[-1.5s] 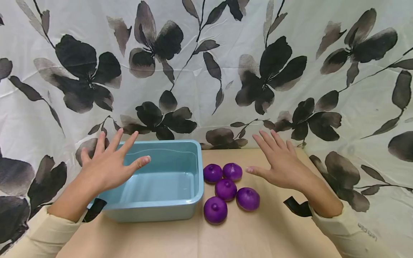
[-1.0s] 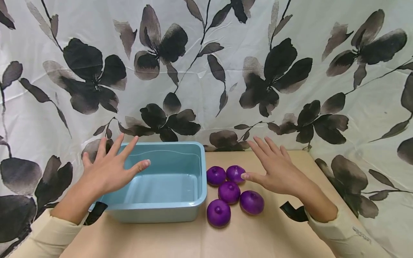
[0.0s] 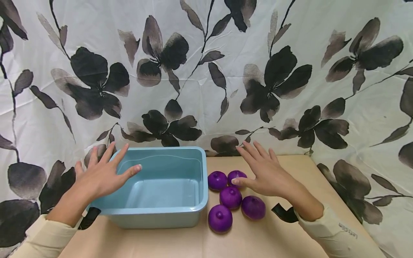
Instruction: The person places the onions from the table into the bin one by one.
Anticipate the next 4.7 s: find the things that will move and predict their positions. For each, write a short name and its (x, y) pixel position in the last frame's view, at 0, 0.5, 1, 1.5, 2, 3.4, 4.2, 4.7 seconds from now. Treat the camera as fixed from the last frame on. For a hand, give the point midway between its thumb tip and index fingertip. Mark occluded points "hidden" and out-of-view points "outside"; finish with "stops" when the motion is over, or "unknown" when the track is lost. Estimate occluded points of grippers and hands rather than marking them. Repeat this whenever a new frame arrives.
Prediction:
purple onion: (253, 208) (253, 208) (253, 208) (253, 208) (253, 208) (251, 206) (255, 204) (251, 199)
left hand: (138, 154) (130, 156) (122, 159) (111, 168) (105, 177) (108, 182) stops
right hand: (240, 164) (241, 166) (247, 175) (252, 191) (255, 207) (255, 209) (258, 205) (255, 200)

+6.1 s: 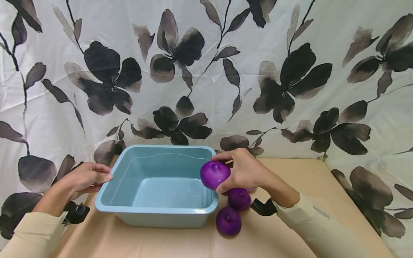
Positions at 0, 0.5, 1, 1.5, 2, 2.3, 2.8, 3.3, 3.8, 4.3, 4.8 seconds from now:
purple onion: (215, 175) (191, 168) (167, 167) (153, 165) (145, 164) (143, 163) (141, 170) (139, 176) (140, 181) (147, 188) (147, 188)
right hand: (218, 176) (194, 170) (172, 167) (159, 165) (150, 164) (149, 164) (147, 169) (146, 175) (147, 181) (144, 179) (153, 167)

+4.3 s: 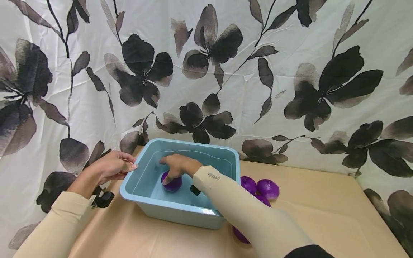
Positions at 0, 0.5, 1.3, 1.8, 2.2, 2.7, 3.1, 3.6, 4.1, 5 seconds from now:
purple onion: (268, 189) (268, 189) (268, 189) (268, 189) (268, 189) (271, 187) (277, 185) (284, 180) (279, 177) (241, 176)
right hand: (165, 173) (177, 162) (259, 174) (274, 184) (273, 185) (273, 188) (278, 186) (284, 180) (279, 176) (242, 176)

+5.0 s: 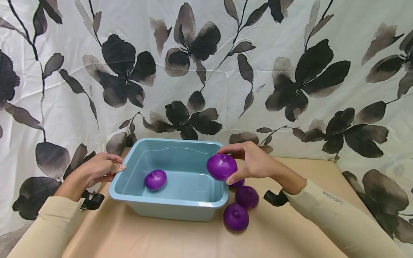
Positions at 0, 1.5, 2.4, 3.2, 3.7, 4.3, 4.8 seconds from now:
purple onion: (221, 167) (172, 169) (151, 183) (147, 191) (147, 193) (154, 197) (154, 197)
right hand: (226, 168) (175, 172) (154, 184) (151, 193) (152, 193) (173, 161) (238, 158)

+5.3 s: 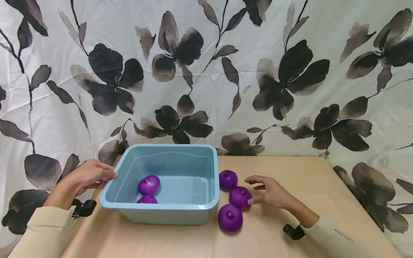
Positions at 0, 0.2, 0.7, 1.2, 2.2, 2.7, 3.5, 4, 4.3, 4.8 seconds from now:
purple onion: (240, 198) (240, 198) (239, 199) (240, 200) (241, 183) (232, 175) (202, 167) (191, 164) (182, 166) (171, 164)
right hand: (250, 191) (248, 195) (241, 201) (243, 202) (245, 185) (237, 177) (208, 169) (194, 166) (184, 167) (173, 166)

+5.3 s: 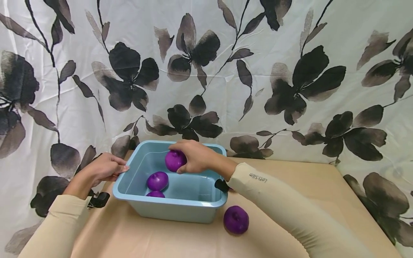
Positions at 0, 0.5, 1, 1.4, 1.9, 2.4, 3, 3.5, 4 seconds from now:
purple onion: (176, 161) (174, 165) (173, 170) (174, 173) (175, 176) (176, 176) (181, 179) stops
right hand: (176, 161) (175, 167) (175, 171) (177, 175) (178, 176) (179, 177) (184, 166) (218, 183) (241, 211)

